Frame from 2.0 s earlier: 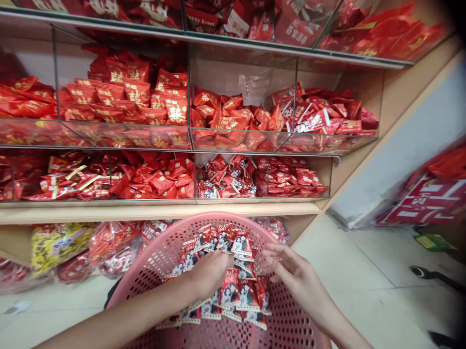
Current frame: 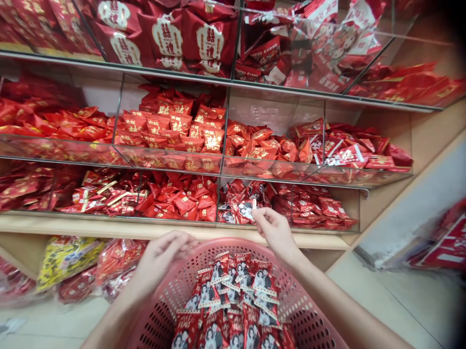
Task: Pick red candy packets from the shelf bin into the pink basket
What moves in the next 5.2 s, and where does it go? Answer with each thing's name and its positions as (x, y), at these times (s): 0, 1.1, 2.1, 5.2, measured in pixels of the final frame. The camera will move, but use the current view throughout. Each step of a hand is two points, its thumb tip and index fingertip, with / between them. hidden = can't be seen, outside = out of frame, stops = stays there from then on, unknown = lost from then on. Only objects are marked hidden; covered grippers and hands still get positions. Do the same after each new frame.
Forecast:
red candy packet with couple print: (246, 210) (254, 257) (230, 331) hidden
left hand: (187, 238)/(191, 241) (237, 260)/(232, 273) (228, 313)/(222, 310) (247, 197)/(241, 195)
right hand: (252, 209)/(253, 220) (273, 262)/(272, 278) (263, 317)/(258, 281) (249, 196)/(249, 189)

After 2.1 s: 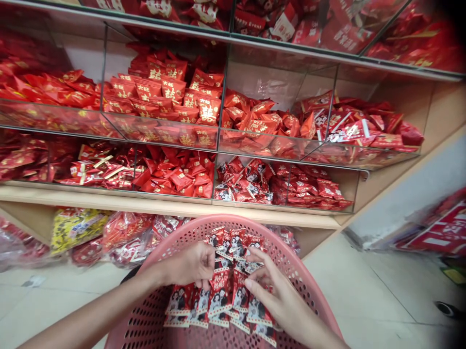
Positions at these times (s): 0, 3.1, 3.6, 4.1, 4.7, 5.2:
left hand: (218, 275)/(213, 273) (245, 177)/(239, 175) (245, 181)/(241, 179) (232, 191)/(243, 182) (242, 194)/(240, 186) (235, 186)/(237, 178)
right hand: (250, 279)/(249, 251) (246, 177)/(247, 170) (250, 178)/(244, 172) (254, 190)/(245, 174) (265, 192)/(252, 185) (250, 194)/(251, 177)

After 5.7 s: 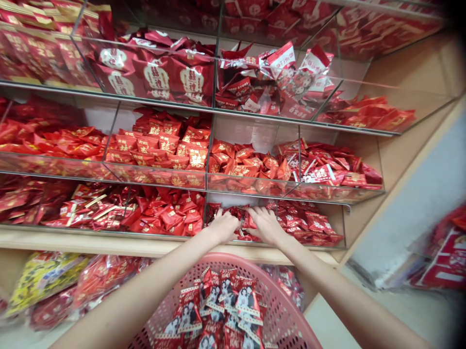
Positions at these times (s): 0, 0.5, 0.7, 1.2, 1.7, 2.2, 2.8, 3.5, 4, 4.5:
red candy packet with couple print: hidden hidden hidden (241, 224) (246, 220) (233, 277) (229, 318) (197, 307) outside hidden
left hand: (236, 235)/(235, 232) (234, 239)/(235, 231) (236, 238)/(236, 231) (243, 222)/(239, 224) (241, 213)/(246, 217) (224, 263)/(223, 270) (211, 318)/(206, 341) (152, 313)/(159, 303) (127, 332)/(140, 320) (118, 331)/(128, 313)
right hand: (248, 228)/(244, 209) (251, 232)/(250, 213) (252, 232)/(250, 214) (259, 239)/(255, 225) (256, 243)/(260, 227) (251, 282)/(253, 290) (247, 301)/(252, 317) (208, 290)/(212, 296) (193, 331)/(189, 339) (196, 322)/(193, 323)

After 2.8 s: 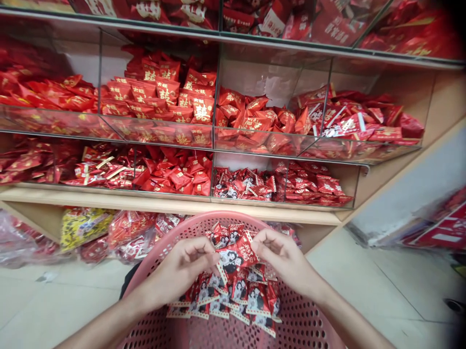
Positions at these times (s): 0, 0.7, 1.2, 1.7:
red candy packet with couple print: (236, 256) (207, 248) (214, 279) hidden
left hand: (220, 255)/(217, 270) (168, 250)/(174, 244) (150, 264)/(160, 256) (142, 262)/(149, 252)
right hand: (253, 244)/(257, 256) (216, 236)/(220, 241) (205, 267)/(202, 271) (207, 261)/(205, 262)

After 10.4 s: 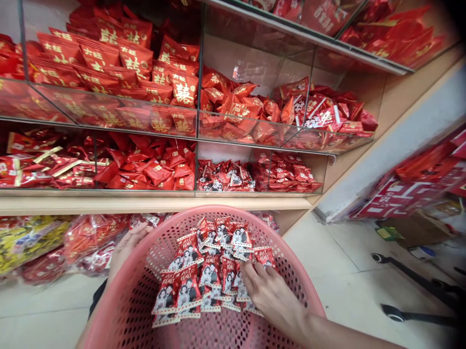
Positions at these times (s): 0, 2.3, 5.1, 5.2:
pink perforated plastic basket: (208, 291) hidden (220, 252) (221, 253)
right hand: (255, 284)/(243, 267) (261, 214)/(261, 221) (278, 226)/(269, 224) (260, 196)/(250, 196)

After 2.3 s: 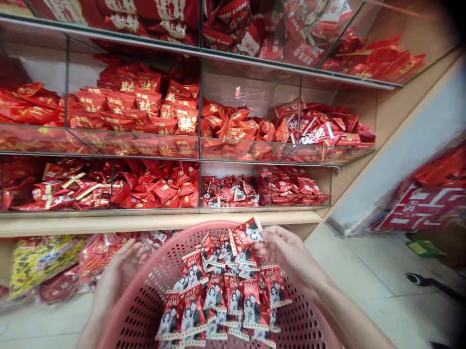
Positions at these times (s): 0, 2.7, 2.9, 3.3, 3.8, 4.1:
pink perforated plastic basket: hidden (225, 271) (226, 272) (217, 273) (215, 282) (220, 291)
right hand: (262, 231)/(263, 238) (279, 244)/(271, 242) (260, 212)/(251, 212) (207, 199)/(205, 198) (210, 205)/(206, 200) (210, 201)/(210, 197)

